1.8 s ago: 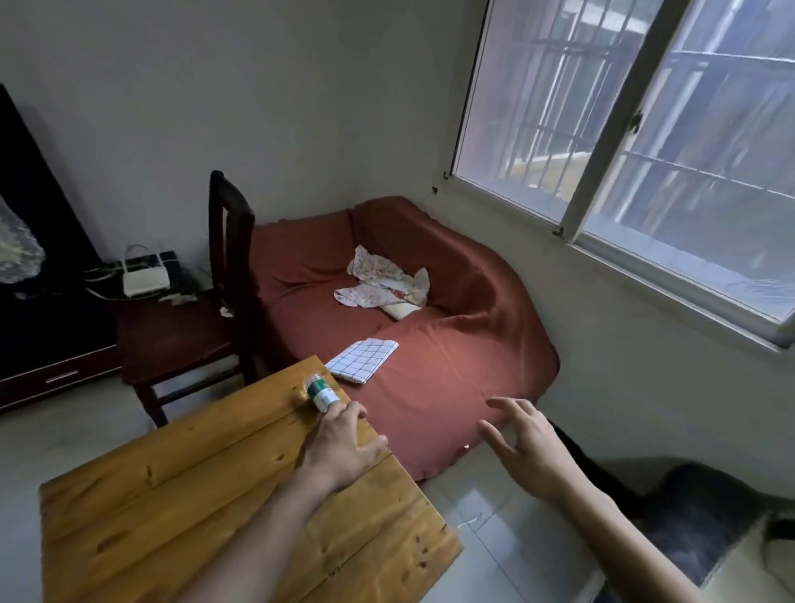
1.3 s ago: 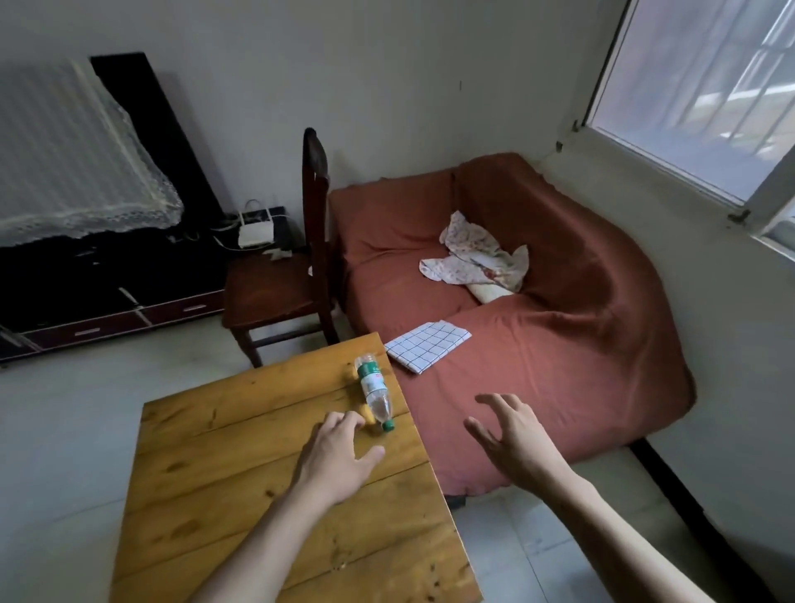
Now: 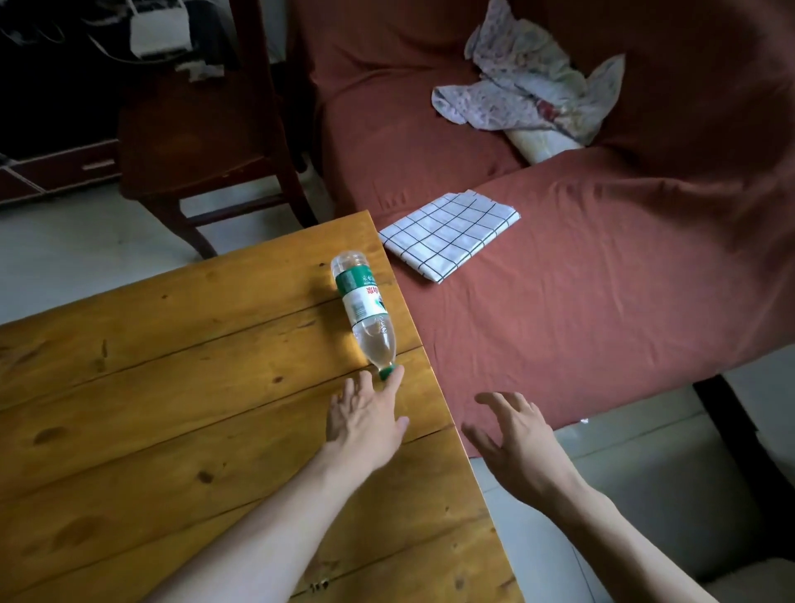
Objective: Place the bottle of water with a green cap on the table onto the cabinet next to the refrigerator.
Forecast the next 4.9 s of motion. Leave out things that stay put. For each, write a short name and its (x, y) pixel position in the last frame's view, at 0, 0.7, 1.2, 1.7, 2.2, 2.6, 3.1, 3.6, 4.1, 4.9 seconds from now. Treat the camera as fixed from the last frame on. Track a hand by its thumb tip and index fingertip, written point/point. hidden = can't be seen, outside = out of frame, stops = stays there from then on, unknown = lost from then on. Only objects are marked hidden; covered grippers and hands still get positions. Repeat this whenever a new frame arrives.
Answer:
water bottle with green cap: (364, 308) (361, 323) (331, 391) (332, 399) (334, 401) (334, 401) (336, 399) (329, 396) (161, 324) hidden
left hand: (406, 411)/(397, 357) (385, 405)/(383, 378) (324, 423)/(328, 402) (337, 455)/(347, 376) (339, 440)/(297, 374) (356, 431)/(321, 376) (361, 419)/(325, 377) (356, 417)/(322, 382) (277, 375)/(156, 269) unknown
right hand: (464, 419)/(475, 392) (466, 434)/(477, 409) (441, 424)/(456, 387) (448, 440)/(463, 401) (433, 431)/(448, 394) (424, 425)/(442, 390) (436, 440)/(454, 411) (471, 445)/(487, 419) (527, 421)/(541, 376) unknown

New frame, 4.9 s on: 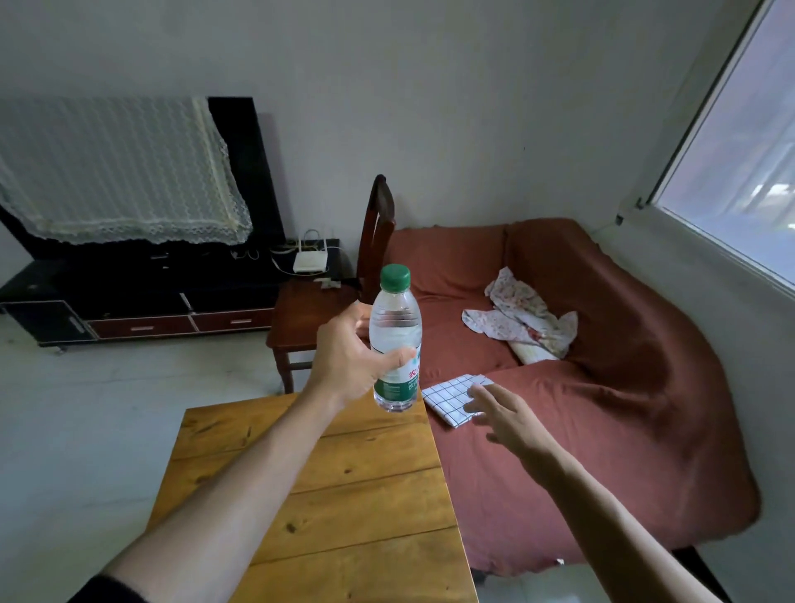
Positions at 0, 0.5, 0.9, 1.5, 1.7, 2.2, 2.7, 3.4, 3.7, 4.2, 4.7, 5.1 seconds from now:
water bottle with green cap: (395, 341) (373, 339) (357, 353) (193, 447) outside hidden hidden hidden hidden hidden hidden hidden
left hand: (412, 353)/(390, 323) (393, 350)/(372, 317) (381, 362)/(355, 327) (236, 452)/(183, 407) (14, 588)/outside unknown
right hand: (474, 385)/(464, 399) (456, 367)/(419, 390) (439, 373)/(405, 396) (344, 401)/(293, 450) (209, 463)/(158, 526) outside unknown

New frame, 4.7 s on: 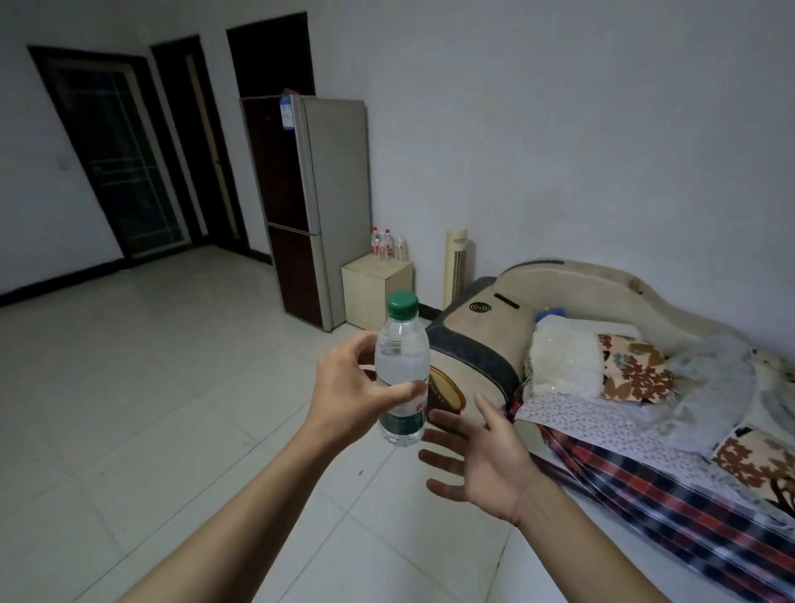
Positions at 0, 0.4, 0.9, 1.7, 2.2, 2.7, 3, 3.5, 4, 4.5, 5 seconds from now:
water bottle with green cap: (402, 370) (378, 301) (336, 251) (338, 210) (329, 196) (345, 195) (352, 186) (351, 181) (364, 189) (373, 195) (372, 211)
left hand: (427, 383)/(403, 336) (396, 310)/(379, 279) (347, 257)/(337, 236) (347, 214)/(338, 201) (335, 200)/(330, 189) (350, 198)/(346, 189) (356, 188)/(352, 183) (354, 184)/(352, 178) (367, 193)/(365, 186) (376, 196)/(373, 195) (374, 215)/(373, 208)
right hand: (472, 394)/(429, 420) (430, 321)/(401, 345) (382, 271)/(361, 291) (366, 227)/(352, 241) (356, 209)/(345, 223) (366, 206)/(356, 218) (372, 199)/(363, 208) (370, 192)/(362, 202) (381, 200)/(373, 207) (386, 207)/(382, 213) (384, 215)/(388, 220)

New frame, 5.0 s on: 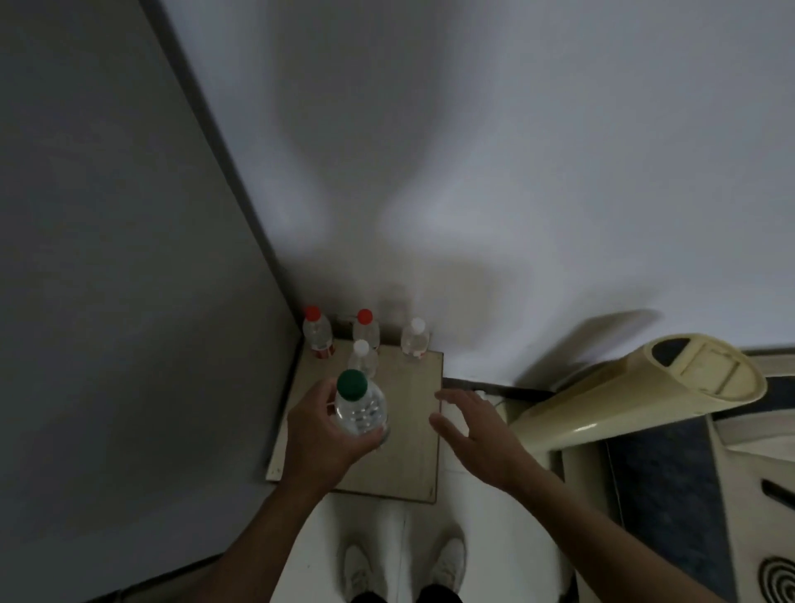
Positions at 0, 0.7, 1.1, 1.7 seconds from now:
left hand: (387, 434)/(360, 391) (370, 421)/(348, 396) (373, 412)/(353, 387) (371, 414)/(351, 389)
right hand: (431, 412)/(435, 393) (425, 427)/(436, 399) stops

